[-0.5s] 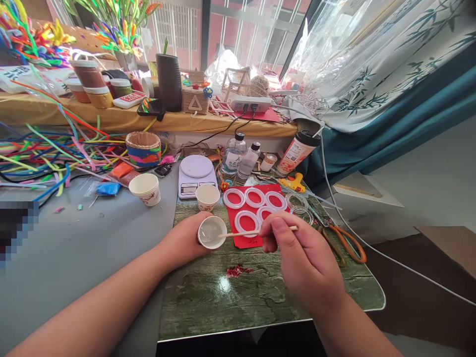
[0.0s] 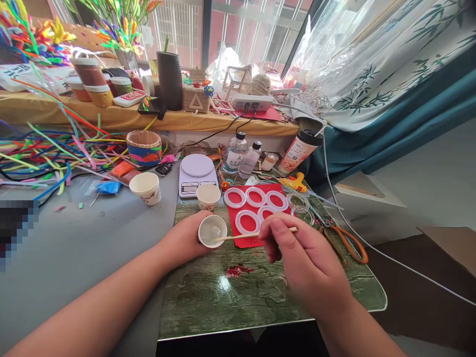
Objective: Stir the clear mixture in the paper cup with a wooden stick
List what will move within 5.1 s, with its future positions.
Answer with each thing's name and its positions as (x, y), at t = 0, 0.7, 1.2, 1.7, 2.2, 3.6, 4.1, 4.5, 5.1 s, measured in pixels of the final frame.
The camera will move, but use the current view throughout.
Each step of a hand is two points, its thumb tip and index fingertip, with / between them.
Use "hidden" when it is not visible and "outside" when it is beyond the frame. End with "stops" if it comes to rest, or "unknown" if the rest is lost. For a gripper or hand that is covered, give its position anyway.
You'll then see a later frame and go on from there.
paper cup with clear mixture: (213, 232) (211, 231) (207, 228) (223, 224) (235, 224) (232, 221) stops
wooden stirring stick: (256, 234) (251, 224) (237, 204) (274, 187) (269, 193) (259, 187) stops
left hand: (217, 244)/(215, 229) (216, 245)/(217, 228) (218, 250)/(215, 227) (240, 243)/(226, 217) (246, 243)/(237, 214) (242, 232)/(236, 213) stops
right hand: (269, 216)/(255, 239) (274, 209)/(260, 230) (243, 185)/(232, 205) (282, 160)/(277, 190) (271, 168)/(272, 194) (263, 172)/(264, 199) (263, 166)/(258, 190) stops

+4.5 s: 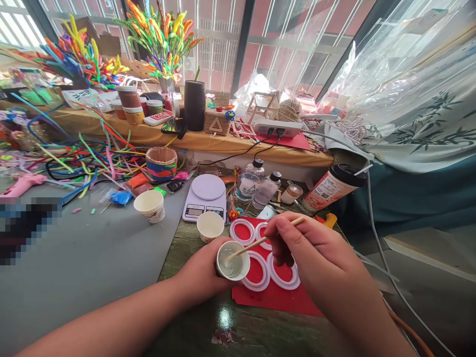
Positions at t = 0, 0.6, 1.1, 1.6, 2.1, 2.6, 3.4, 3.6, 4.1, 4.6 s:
wooden stirring stick: (266, 238) (266, 240) (274, 246) (275, 231) (264, 241) (274, 237) (266, 236) (266, 248) (269, 232) (269, 245)
right hand: (274, 214)/(266, 239) (276, 214)/(268, 240) (279, 217)/(276, 248) (285, 213)/(275, 238) (269, 223)/(265, 254) (274, 216)/(271, 243) (272, 217)/(266, 243) (267, 223)/(267, 255) (276, 213)/(267, 239) (271, 217)/(267, 246)

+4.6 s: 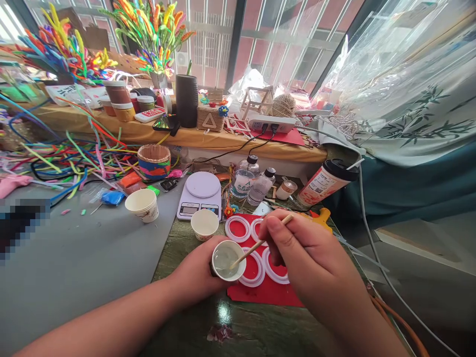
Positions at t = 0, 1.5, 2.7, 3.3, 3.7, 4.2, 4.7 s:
wooden stirring stick: (261, 242) (258, 229) (260, 242) (253, 235) (252, 241) (255, 245) (263, 242)
right hand: (263, 213)/(259, 242) (267, 211)/(257, 237) (262, 215)/(262, 246) (260, 214)/(257, 243) (254, 220)/(256, 255) (254, 220)/(258, 256) (262, 216)/(266, 252)

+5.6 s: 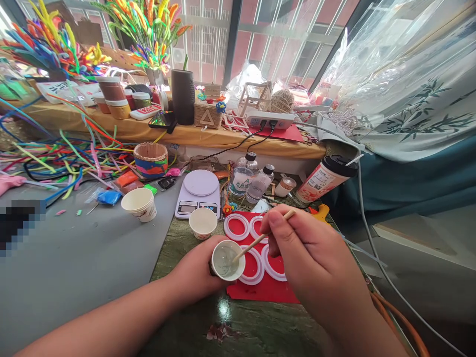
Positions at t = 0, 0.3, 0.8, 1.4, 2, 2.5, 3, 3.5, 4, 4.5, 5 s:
wooden stirring stick: (263, 236) (255, 246) (259, 229) (255, 245) (253, 235) (260, 241) (257, 231) (253, 246) (263, 231) (277, 237) (288, 246)
right hand: (266, 211)/(267, 246) (255, 220)/(262, 261) (265, 211)/(258, 241) (255, 219)/(263, 259) (258, 215)/(254, 248) (260, 214)/(260, 247) (262, 213)/(257, 240) (252, 219)/(259, 255) (265, 209)/(265, 240) (287, 220)/(280, 253) (287, 231)/(291, 272)

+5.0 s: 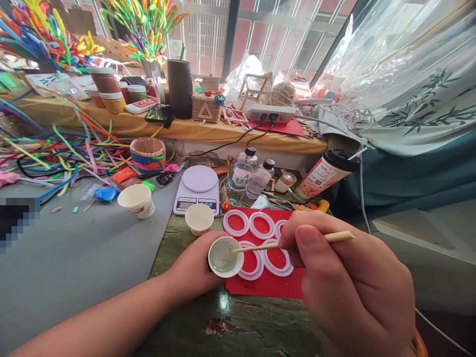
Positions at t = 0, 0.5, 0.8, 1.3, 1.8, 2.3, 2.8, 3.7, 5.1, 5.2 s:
wooden stirring stick: (290, 244) (281, 241) (279, 239) (267, 228) (263, 235) (261, 244) (269, 235) (259, 238) (250, 242) (250, 245)
left hand: (233, 270)/(235, 248) (234, 272)/(235, 249) (235, 273)/(236, 248) (235, 272)/(236, 250) (234, 271)/(236, 251) (237, 272)/(239, 251) (237, 273)/(238, 251) (238, 273)/(240, 257) stops
right hand: (289, 228)/(293, 271) (277, 229)/(278, 260) (280, 227)/(276, 265) (274, 213)/(266, 243) (272, 214)/(263, 245) (261, 219)/(271, 262) (272, 211)/(271, 244) (260, 220)/(264, 256) (249, 223)/(258, 258) (248, 225)/(261, 261)

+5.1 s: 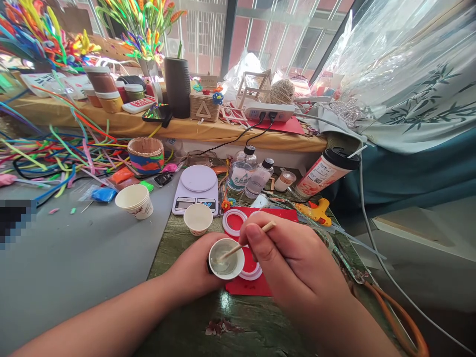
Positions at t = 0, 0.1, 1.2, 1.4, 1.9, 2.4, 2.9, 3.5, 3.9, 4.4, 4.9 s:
wooden stirring stick: (248, 242) (248, 245) (253, 240) (249, 241) (256, 232) (249, 244) (255, 229) (258, 232) (254, 230) (258, 235) (248, 241)
right hand: (247, 223)/(256, 258) (246, 225)/(259, 262) (251, 219)/(256, 254) (247, 223)/(253, 258) (257, 214)/(260, 248) (246, 224)/(259, 262) (253, 216)/(258, 248) (257, 212)/(269, 250) (255, 214)/(263, 250) (253, 217)/(268, 256) (248, 223)/(256, 259)

